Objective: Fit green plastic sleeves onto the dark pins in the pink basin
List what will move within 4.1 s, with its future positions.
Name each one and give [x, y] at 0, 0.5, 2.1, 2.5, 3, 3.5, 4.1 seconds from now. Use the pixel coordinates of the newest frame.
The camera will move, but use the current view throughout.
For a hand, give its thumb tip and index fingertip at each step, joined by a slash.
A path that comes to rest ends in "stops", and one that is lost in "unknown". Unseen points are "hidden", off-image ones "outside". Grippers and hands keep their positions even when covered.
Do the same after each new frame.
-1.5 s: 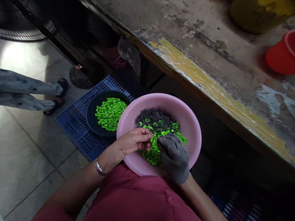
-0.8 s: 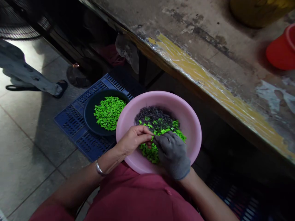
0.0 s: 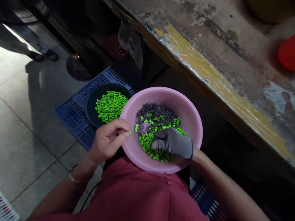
left hand: [129, 133]/[129, 131] [141, 136]/[141, 140] [159, 132]/[158, 130] [155, 134]/[157, 127] [156, 133]/[156, 134] [157, 134]/[159, 132] [153, 131]/[152, 131]
right hand: [150, 142]/[156, 146] [145, 125]/[146, 126] unknown

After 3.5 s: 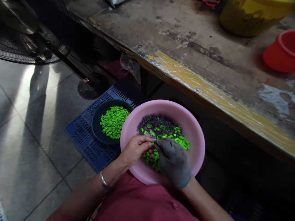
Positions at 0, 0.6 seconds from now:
left hand: [155, 144]/[157, 143] [152, 142]/[151, 142]

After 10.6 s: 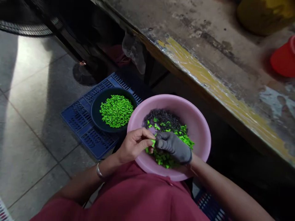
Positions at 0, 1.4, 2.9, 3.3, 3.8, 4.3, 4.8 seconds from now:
left hand: [154, 142]/[154, 142] [154, 152]/[154, 155] [165, 141]/[163, 139] [163, 142]/[162, 133] [163, 140]/[164, 135] [164, 138]/[161, 136] [164, 138]/[162, 137]
right hand: [154, 141]/[158, 150] [149, 133]/[149, 134] [175, 138]/[171, 136] [173, 138]/[169, 137] [173, 138]/[169, 139] [171, 139]/[167, 139] [170, 140]/[165, 139]

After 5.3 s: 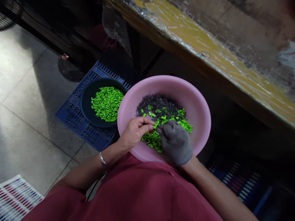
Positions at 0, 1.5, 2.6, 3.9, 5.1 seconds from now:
left hand: [154, 127]/[154, 126] [152, 127]/[154, 129] [145, 140]/[147, 141] [144, 135]/[147, 137] [156, 134]/[157, 130]
right hand: [159, 127]/[158, 131] [154, 128]/[161, 137] [146, 123]/[146, 124] [164, 132]/[160, 132] [168, 133]/[164, 133]

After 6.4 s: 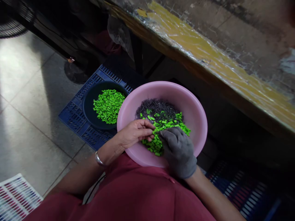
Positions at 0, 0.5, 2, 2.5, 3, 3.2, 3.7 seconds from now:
left hand: [155, 132]/[153, 129] [155, 129]/[152, 128] [149, 126]/[149, 126] [127, 122]/[131, 122] [144, 134]/[144, 139] [145, 133]/[147, 136] [152, 139]/[153, 135]
right hand: [162, 135]/[159, 134] [159, 131]/[158, 132] [153, 128]/[158, 139] [141, 140]/[140, 141] unknown

